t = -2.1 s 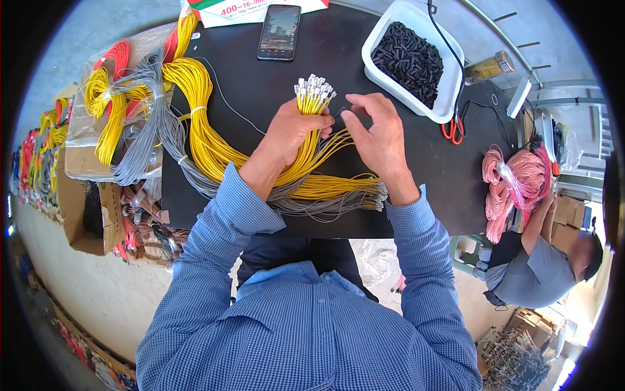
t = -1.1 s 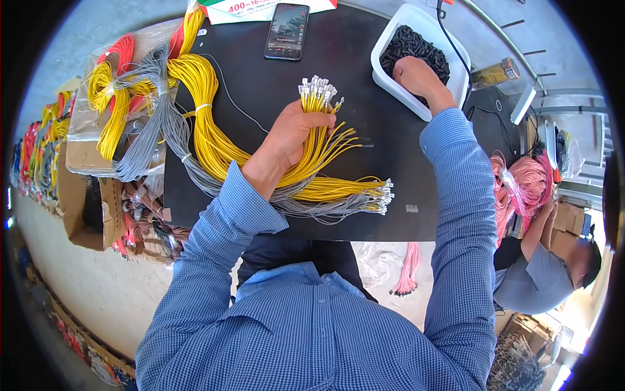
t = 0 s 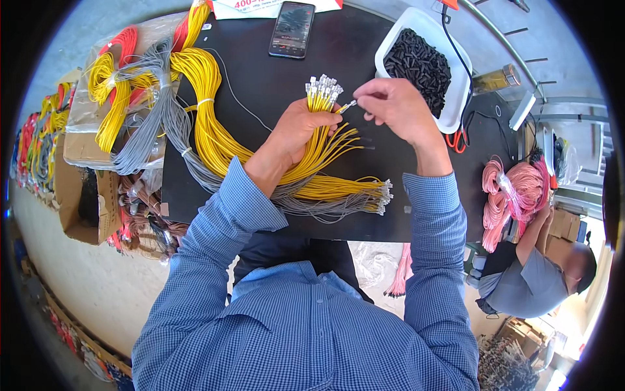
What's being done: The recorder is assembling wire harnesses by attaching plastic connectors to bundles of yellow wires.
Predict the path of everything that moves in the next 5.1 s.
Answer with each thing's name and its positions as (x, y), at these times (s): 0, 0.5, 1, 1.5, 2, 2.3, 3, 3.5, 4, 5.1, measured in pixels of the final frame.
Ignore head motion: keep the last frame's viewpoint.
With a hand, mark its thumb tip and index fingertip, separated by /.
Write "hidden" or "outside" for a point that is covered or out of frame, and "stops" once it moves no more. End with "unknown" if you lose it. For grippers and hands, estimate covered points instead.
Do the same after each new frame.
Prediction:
small black connector sleeve: (357, 100) (355, 106) (355, 105) (354, 108) (351, 109) (349, 110) (349, 107) (349, 104) (350, 105) (354, 98)
right hand: (360, 94)/(358, 95) (361, 105)/(361, 107) (360, 103)/(360, 103) (360, 106)/(361, 105) (358, 107)/(359, 103) (359, 109)/(360, 105) (360, 107)/(360, 102) (356, 108)/(357, 103) (359, 109)/(359, 104) (360, 100)/(360, 91)

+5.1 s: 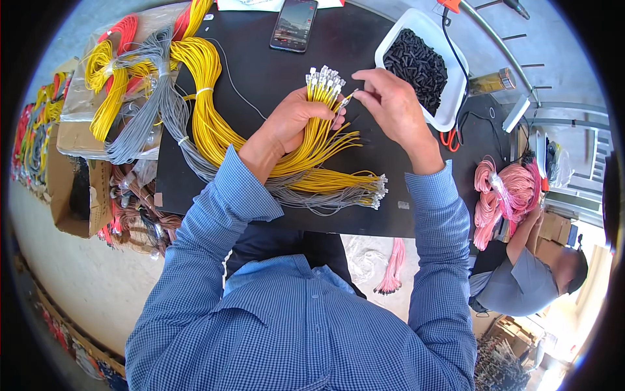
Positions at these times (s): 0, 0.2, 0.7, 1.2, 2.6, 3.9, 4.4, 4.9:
small black connector sleeve: (353, 93) (349, 98) (349, 103) (349, 108) (350, 106) stops
right hand: (359, 94)/(359, 86) (357, 101)/(358, 94) (349, 112)/(347, 107) (356, 107)/(357, 103) (356, 101)/(352, 100) (354, 107)/(357, 87) (345, 104)/(340, 106) (343, 103)/(338, 108)

